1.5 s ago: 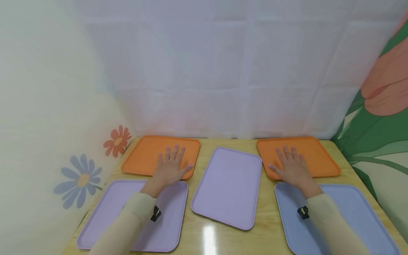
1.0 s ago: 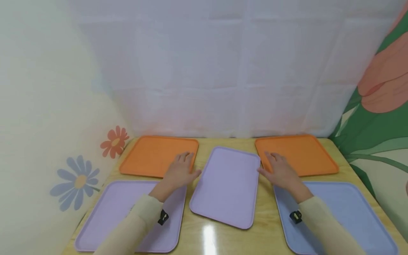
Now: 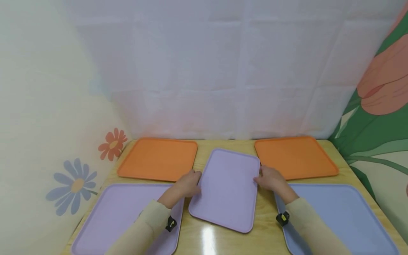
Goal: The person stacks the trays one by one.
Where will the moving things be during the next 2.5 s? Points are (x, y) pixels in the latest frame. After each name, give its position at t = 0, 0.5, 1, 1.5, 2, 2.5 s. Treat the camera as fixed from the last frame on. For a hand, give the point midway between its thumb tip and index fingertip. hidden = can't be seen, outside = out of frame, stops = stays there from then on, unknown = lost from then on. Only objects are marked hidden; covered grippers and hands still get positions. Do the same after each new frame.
left hand: (187, 181) (185, 185) (189, 190) stops
right hand: (242, 173) (242, 174) (240, 168) (240, 167) (253, 163) (283, 167)

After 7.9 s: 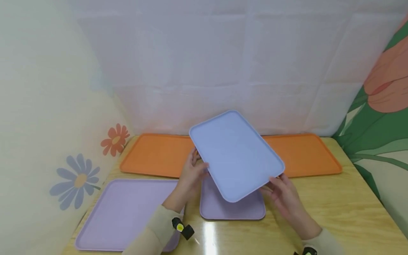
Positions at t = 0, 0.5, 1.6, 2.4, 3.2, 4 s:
light blue tray: (235, 153) (238, 168) (234, 174) (233, 174) (232, 176) (231, 179)
left hand: (190, 155) (190, 158) (192, 160) (193, 162) (193, 164) (193, 167)
right hand: (255, 171) (256, 159) (251, 159) (247, 160) (245, 163) (243, 166)

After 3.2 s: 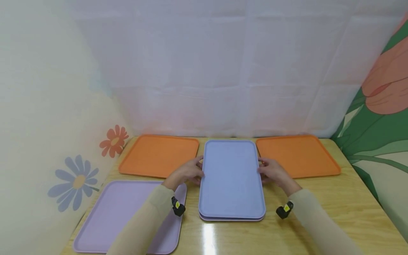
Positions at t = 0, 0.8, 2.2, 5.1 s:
left hand: (192, 165) (192, 169) (128, 172) unknown
right hand: (244, 164) (242, 167) (244, 179) (244, 179)

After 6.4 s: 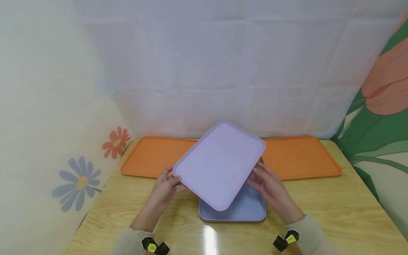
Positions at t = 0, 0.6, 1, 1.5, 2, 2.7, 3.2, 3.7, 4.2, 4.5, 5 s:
lilac tray: (221, 164) (228, 162) (231, 165) (230, 176) (232, 176) (230, 175) (231, 177) (232, 179) stops
left hand: (166, 171) (178, 173) (180, 171) (186, 163) (189, 163) (190, 162) (191, 164) (192, 166) (191, 167) (191, 168) (191, 173)
right hand: (240, 165) (245, 161) (249, 161) (247, 163) (246, 162) (242, 161) (242, 165) (243, 166) (243, 166) (243, 168) (243, 170)

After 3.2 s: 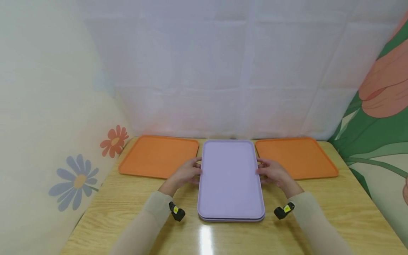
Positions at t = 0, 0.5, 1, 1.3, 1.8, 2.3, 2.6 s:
left hand: (190, 164) (191, 166) (190, 166) (190, 168) (190, 173) stops
right hand: (241, 165) (242, 166) (242, 166) (242, 168) (242, 170) (260, 165) (278, 159)

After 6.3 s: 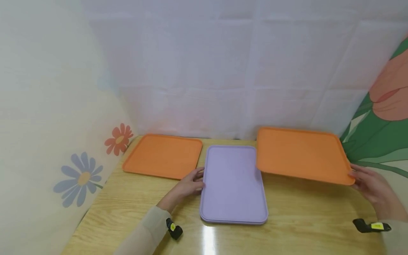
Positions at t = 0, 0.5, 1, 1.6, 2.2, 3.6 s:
orange tray: hidden hidden hidden (248, 200) (247, 196) (235, 176)
left hand: (192, 176) (189, 171) (185, 161) (199, 171) (202, 178) (192, 174)

